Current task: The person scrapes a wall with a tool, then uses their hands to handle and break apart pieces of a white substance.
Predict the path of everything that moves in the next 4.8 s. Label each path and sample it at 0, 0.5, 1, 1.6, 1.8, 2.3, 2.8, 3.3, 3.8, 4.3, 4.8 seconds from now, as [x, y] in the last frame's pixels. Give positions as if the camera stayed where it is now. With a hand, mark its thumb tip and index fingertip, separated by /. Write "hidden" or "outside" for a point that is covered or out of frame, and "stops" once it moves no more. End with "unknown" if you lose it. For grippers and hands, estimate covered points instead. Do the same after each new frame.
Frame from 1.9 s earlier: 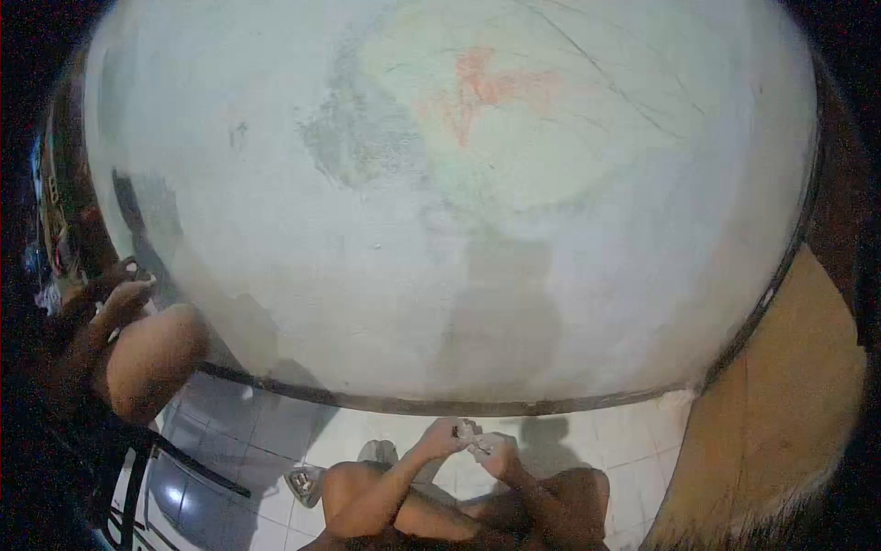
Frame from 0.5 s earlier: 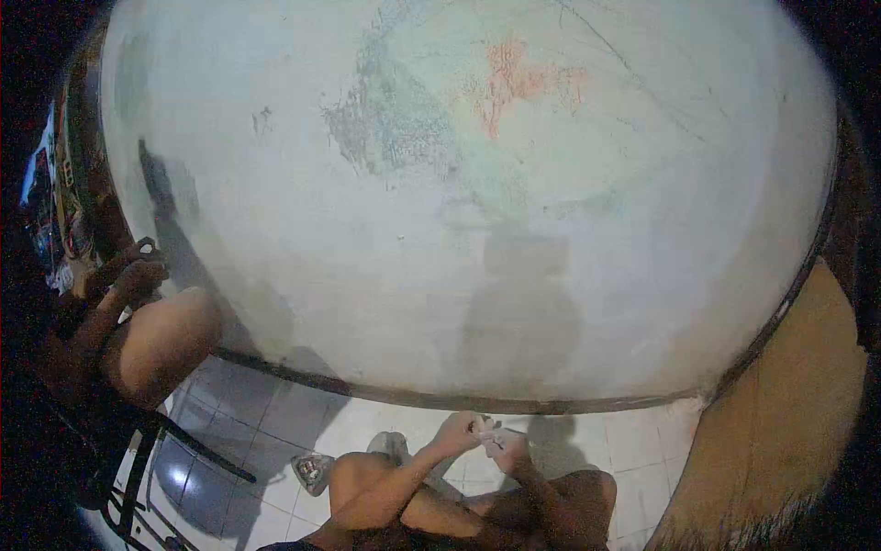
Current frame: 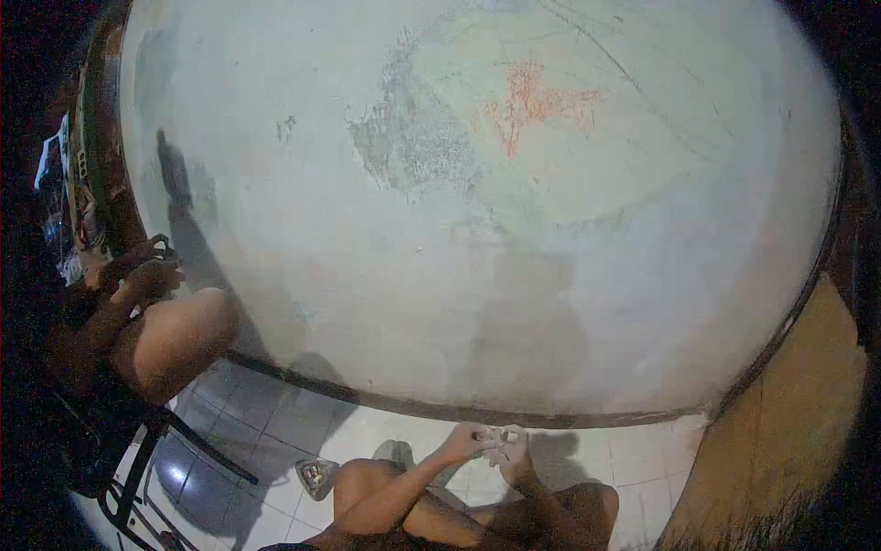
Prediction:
metal scraper tool: [501, 446] [493, 450] [492, 455] [491, 453] [493, 453] [504, 444] [504, 443] [499, 455] [491, 456] [494, 447] [568, 388]
left hand: [495, 443]/[492, 439] [490, 438]/[476, 440] [493, 445]/[483, 452] [487, 447]/[482, 455] [486, 448]/[480, 456] [498, 449]/[491, 459] [496, 452]/[487, 461] [489, 461]/[482, 454] [487, 457]/[477, 444] [489, 442]/[477, 443] [496, 437]/[482, 445]
right hand: [496, 454]/[489, 449] [473, 472]/[495, 427] [475, 474]/[501, 435] [474, 471]/[502, 430] [475, 469]/[503, 430] [486, 457]/[513, 437] [486, 458]/[513, 431] [507, 453]/[510, 447] [497, 467]/[502, 459] [488, 460]/[493, 455] [563, 387]/[574, 374]

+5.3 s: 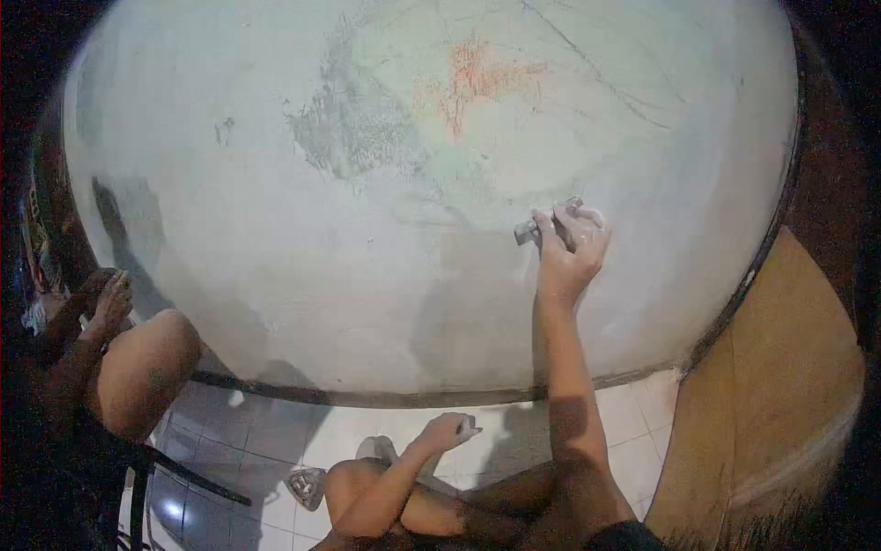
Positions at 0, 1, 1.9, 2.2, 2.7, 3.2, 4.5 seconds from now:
metal scraper tool: [546, 222] [567, 193] [505, 197] [545, 183] [496, 199] [548, 182] [547, 312]
small putty-covered blade: [472, 428] [473, 430] [472, 429] [468, 435] [472, 428] [472, 429] [473, 409]
left hand: [478, 432]/[464, 431] [481, 433]/[468, 428] [478, 432]/[471, 423] [475, 437]/[471, 426] [473, 428]/[470, 426] [476, 435]/[472, 425] [479, 412]/[465, 407]
right hand: [544, 219]/[557, 213] [527, 206]/[561, 195] [492, 208]/[522, 198] [509, 193]/[537, 191] [485, 215]/[522, 196] [507, 196]/[538, 185] [576, 311]/[528, 312]

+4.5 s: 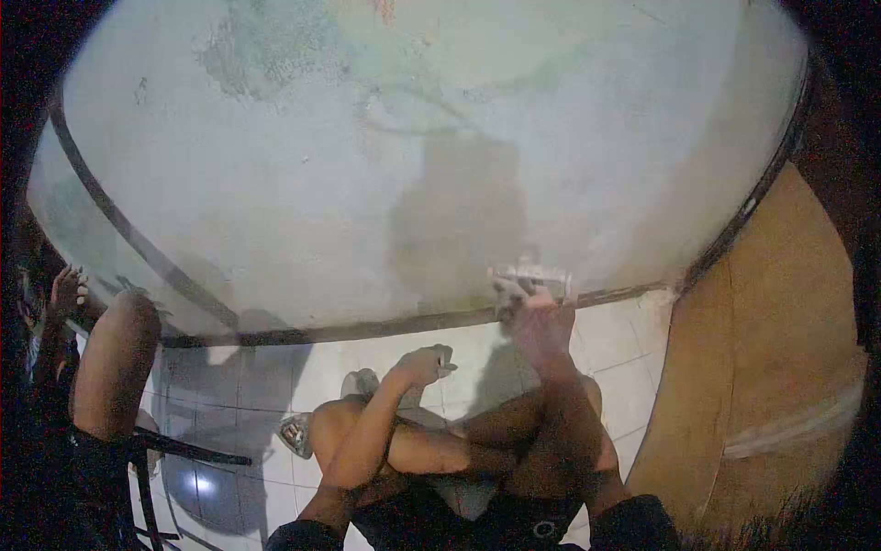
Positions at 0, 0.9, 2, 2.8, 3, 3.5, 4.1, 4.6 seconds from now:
metal scraper tool: [531, 278] [460, 348] [465, 347] [456, 358] [456, 359] [454, 362] [454, 348] [459, 346]
left hand: [453, 370]/[440, 362] [456, 357]/[450, 344] [466, 352]/[449, 357] [454, 363]/[452, 365] [455, 363]/[452, 364] [459, 362]/[448, 369] [447, 359]/[453, 355] [451, 359]/[439, 361]
right hand: [567, 284]/[509, 273] [468, 338]/[460, 346] [469, 350]/[473, 336] [446, 385]/[455, 339] [449, 385]/[455, 346] [445, 383]/[455, 343] [442, 378]/[459, 345] [462, 352]/[464, 332]

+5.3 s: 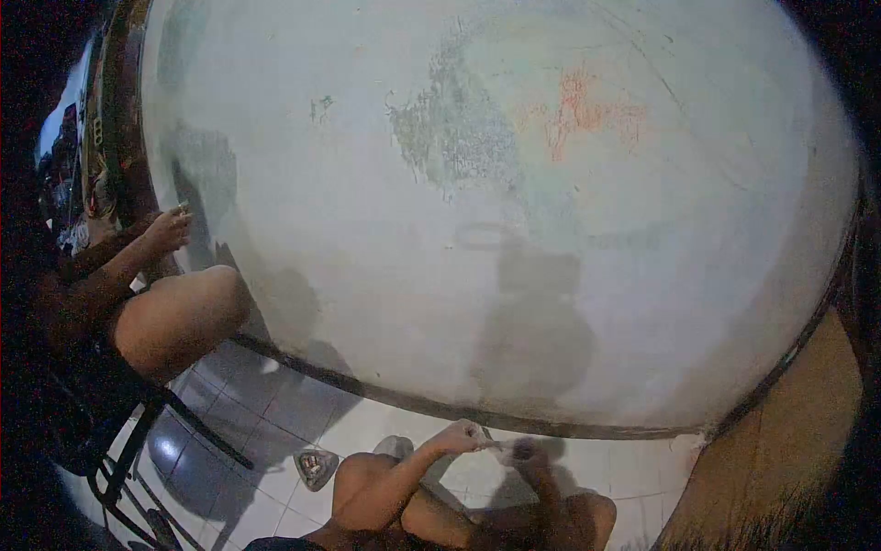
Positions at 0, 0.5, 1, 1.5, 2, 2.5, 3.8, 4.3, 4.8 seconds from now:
metal scraper tool: [502, 446] [503, 442] [516, 184] [501, 182] [492, 163] [478, 129] [511, 167] [484, 97] [478, 95]
small putty-covered blade: [486, 441] [490, 434] [486, 430] [478, 446] [467, 454] [457, 457] hidden hidden hidden
left hand: [490, 442]/[478, 446] [495, 435]/[488, 437] [491, 431]/[477, 431] [482, 458]/[475, 446] [472, 457]/[470, 440] [467, 462]/[461, 443] [459, 459]/[456, 440] [466, 454]/[460, 432] [462, 461]/[461, 442]
right hand: [505, 457]/[507, 448] [500, 450]/[503, 453] [528, 206]/[528, 192] [515, 198]/[509, 190] [513, 202]/[505, 179] [499, 168]/[494, 152] [528, 188]/[523, 176] [507, 129]/[501, 113] [504, 125]/[497, 110]

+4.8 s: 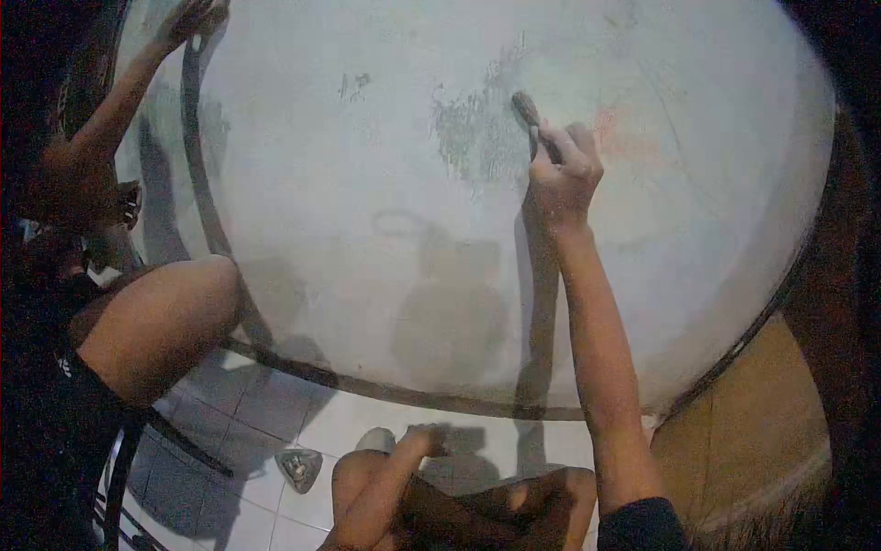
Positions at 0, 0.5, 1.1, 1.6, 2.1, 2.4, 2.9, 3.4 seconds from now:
metal scraper tool: [530, 118] [545, 351] [546, 363] [525, 387] [483, 437] [484, 437] [521, 380] [533, 171]
small putty-covered blade: hidden [444, 444] [450, 446] [472, 432] [475, 426] [478, 428] [474, 412] [480, 430]
left hand: [448, 454]/[443, 435] [461, 438]/[455, 420] [451, 456]/[446, 442] [477, 438]/[468, 432] [487, 429]/[479, 428] [486, 429]/[481, 431] [485, 412]/[478, 416] [513, 449]/[508, 439]
right hand: [548, 153]/[547, 138] [548, 363]/[551, 358] [553, 370]/[542, 361] [530, 393]/[527, 387] [483, 443]/[481, 436] [482, 448]/[482, 439] [523, 380]/[524, 377] [545, 193]/[544, 177]

